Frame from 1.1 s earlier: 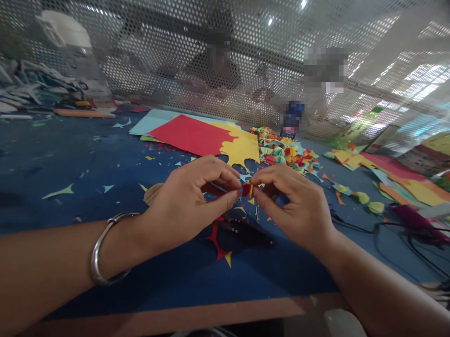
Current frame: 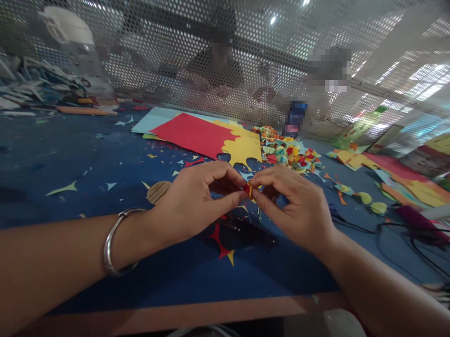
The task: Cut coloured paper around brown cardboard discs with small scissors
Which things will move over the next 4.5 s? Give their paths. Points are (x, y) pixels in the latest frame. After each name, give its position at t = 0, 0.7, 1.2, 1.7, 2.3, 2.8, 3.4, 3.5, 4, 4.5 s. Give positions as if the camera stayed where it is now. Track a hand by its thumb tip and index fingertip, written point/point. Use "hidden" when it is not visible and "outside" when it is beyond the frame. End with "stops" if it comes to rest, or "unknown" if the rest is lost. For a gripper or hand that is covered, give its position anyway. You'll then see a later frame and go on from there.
small red and yellow paper flower: (248, 191) (244, 199) (244, 202) (241, 199) (241, 210) (239, 190) (235, 182) (235, 181) (236, 183) (241, 192)
blue hot glue gun: (326, 208) (326, 208) (326, 208) (326, 208) (326, 208) (326, 208) (302, 187) (303, 188) (331, 175) (314, 195)
left hand: (248, 197)/(246, 190) (232, 201)/(239, 199) (234, 202)/(242, 206) (227, 198)/(236, 206) (226, 207)/(236, 213) (229, 190)/(232, 190) (229, 183)/(227, 183) (228, 183)/(227, 183) (232, 186)/(230, 184) (231, 192)/(235, 195)
right hand: (257, 191)/(251, 191) (252, 200)/(246, 199) (250, 203)/(244, 206) (251, 203)/(243, 207) (246, 207)/(242, 214) (308, 192)/(298, 187) (312, 205)/(303, 191) (312, 205)/(303, 190) (319, 197)/(320, 196) (303, 227)/(298, 217)

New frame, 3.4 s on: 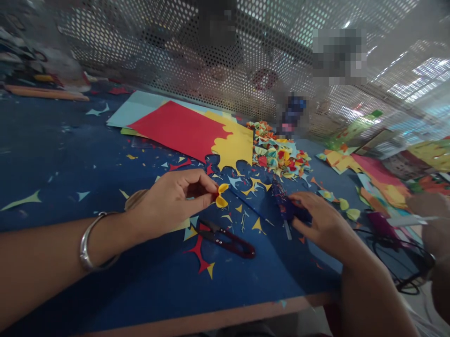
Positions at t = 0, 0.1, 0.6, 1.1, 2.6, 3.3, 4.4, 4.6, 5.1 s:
small red and yellow paper flower: (221, 196) (221, 194) (221, 197) (226, 207) (227, 214) (226, 215) (217, 183) stops
blue hot glue gun: (285, 205) (286, 205) (314, 205) (293, 237) (291, 244) (309, 242) (282, 204) (280, 203) (277, 199)
left hand: (214, 197)/(212, 196) (213, 196)/(212, 195) (216, 200)/(215, 197) (215, 207)/(219, 211) (214, 211)/(220, 216) (222, 215)/(220, 217) (214, 186)/(211, 182) (214, 189)/(212, 184) (214, 189)/(212, 186)
right hand: (294, 213)/(287, 199) (294, 213)/(288, 198) (301, 211)/(302, 210) (281, 244)/(277, 238) (277, 250)/(277, 244) (286, 245)/(285, 239) (286, 216)/(277, 209) (247, 210)/(241, 208) (234, 208)/(226, 206)

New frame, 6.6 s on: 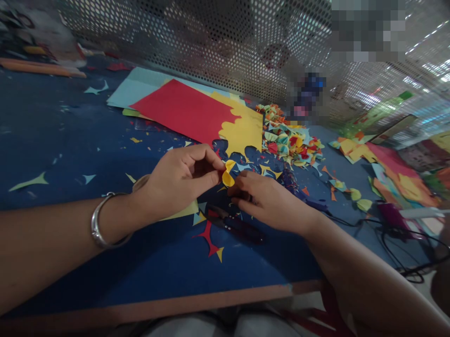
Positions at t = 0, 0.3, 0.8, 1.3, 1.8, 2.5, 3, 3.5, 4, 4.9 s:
small red and yellow paper flower: (227, 172) (227, 172) (227, 172) (227, 174) (227, 174) (227, 173) (227, 172) (231, 180) (239, 195) (239, 199)
tiny pale yellow paper strip: hidden hidden hidden hidden hidden hidden (235, 203) (251, 185) (247, 189) (240, 197)
left hand: (222, 176)/(222, 173) (222, 175)/(222, 172) (221, 175)/(222, 172) (222, 176)/(223, 172) (222, 176)/(222, 172) (221, 175)/(222, 171) (222, 174)/(222, 170) (226, 184)/(226, 181) (235, 199)/(231, 199) (236, 202)/(229, 199)
right hand: (239, 199)/(232, 199) (241, 198)/(235, 200) (242, 204)/(238, 206) (236, 203)/(231, 201) (238, 199)/(232, 199) (239, 206)/(232, 206) (243, 204)/(240, 207) (253, 183)/(255, 181) (245, 190)/(248, 185) (239, 199)/(242, 192)

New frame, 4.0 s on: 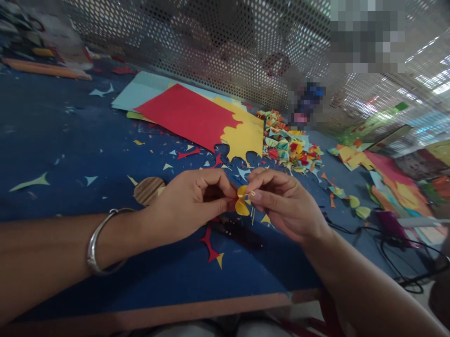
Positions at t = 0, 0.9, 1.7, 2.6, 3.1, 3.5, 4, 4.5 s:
small red and yellow paper flower: (241, 200) (240, 204) (235, 189) stops
tiny pale yellow paper strip: (249, 195) (242, 202) hidden hidden hidden hidden hidden hidden
left hand: (237, 204)/(232, 204) (237, 207)/(230, 204) (226, 193)/(229, 192) (222, 196)/(229, 194) (224, 196)/(231, 190) (226, 196)/(230, 183) stops
right hand: (248, 195)/(251, 191) (241, 204)/(244, 197) (238, 203)/(238, 188) (243, 195)/(239, 194) (242, 193)/(241, 193) (247, 190)/(244, 188) (243, 193)/(241, 193) (242, 191)/(241, 192)

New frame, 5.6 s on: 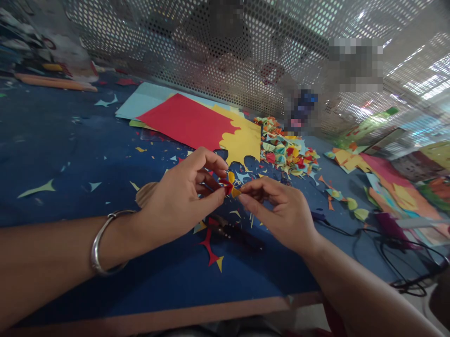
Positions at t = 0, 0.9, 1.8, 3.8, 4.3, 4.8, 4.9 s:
small red and yellow paper flower: (230, 184) (314, 145) hidden hidden hidden hidden hidden
small dark thread scissors: (236, 235) (236, 235) (236, 235) (242, 214) (241, 215) (247, 222) (247, 222)
red paper sheet: (187, 121) (187, 121) (187, 121) (187, 121) (203, 124) (216, 144) (214, 130)
left hand: (226, 191)/(224, 173) (227, 194)/(228, 173) (224, 191)/(228, 175) (190, 163)/(190, 164) (183, 130)/(187, 133) (199, 140)/(227, 130) (197, 138)/(227, 122)
right hand: (240, 197)/(239, 196) (317, 147)/(319, 149) (317, 128)/(319, 123) (248, 216)/(249, 221) (243, 213)/(246, 216) (259, 181)/(244, 173) (254, 182)/(246, 173)

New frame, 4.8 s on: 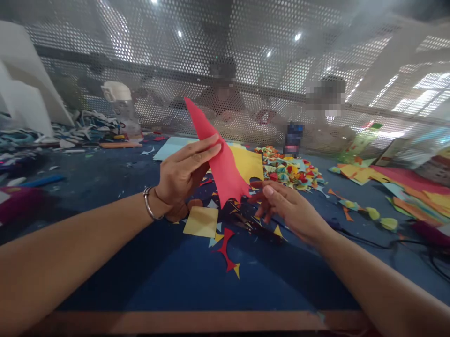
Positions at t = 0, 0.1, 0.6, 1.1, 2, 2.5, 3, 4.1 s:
red paper sheet: (221, 159) (219, 150) (236, 175) (237, 168) (176, 134) (173, 151) (152, 155) (152, 155)
yellow paper sheet: (247, 163) (247, 163) (247, 163) (247, 163) (247, 163) (227, 160) (220, 160) (204, 155)
larger brown cardboard disc: (176, 213) (176, 213) (176, 213) (176, 213) (176, 213) (176, 213) (176, 213) (212, 190)
left hand: (211, 161)/(227, 150) (210, 159)/(226, 145) (217, 157)/(237, 135) (197, 132)/(217, 134) (181, 155)/(179, 150) (178, 151)/(184, 151) (208, 158)/(212, 170) (212, 159)/(213, 162)
right hand: (259, 187)/(249, 187) (256, 190)/(251, 187) (266, 179)/(254, 183) (271, 179)/(274, 172) (262, 184)/(262, 185) (243, 181)/(242, 177) (237, 168)/(237, 168) (207, 202)/(209, 183)

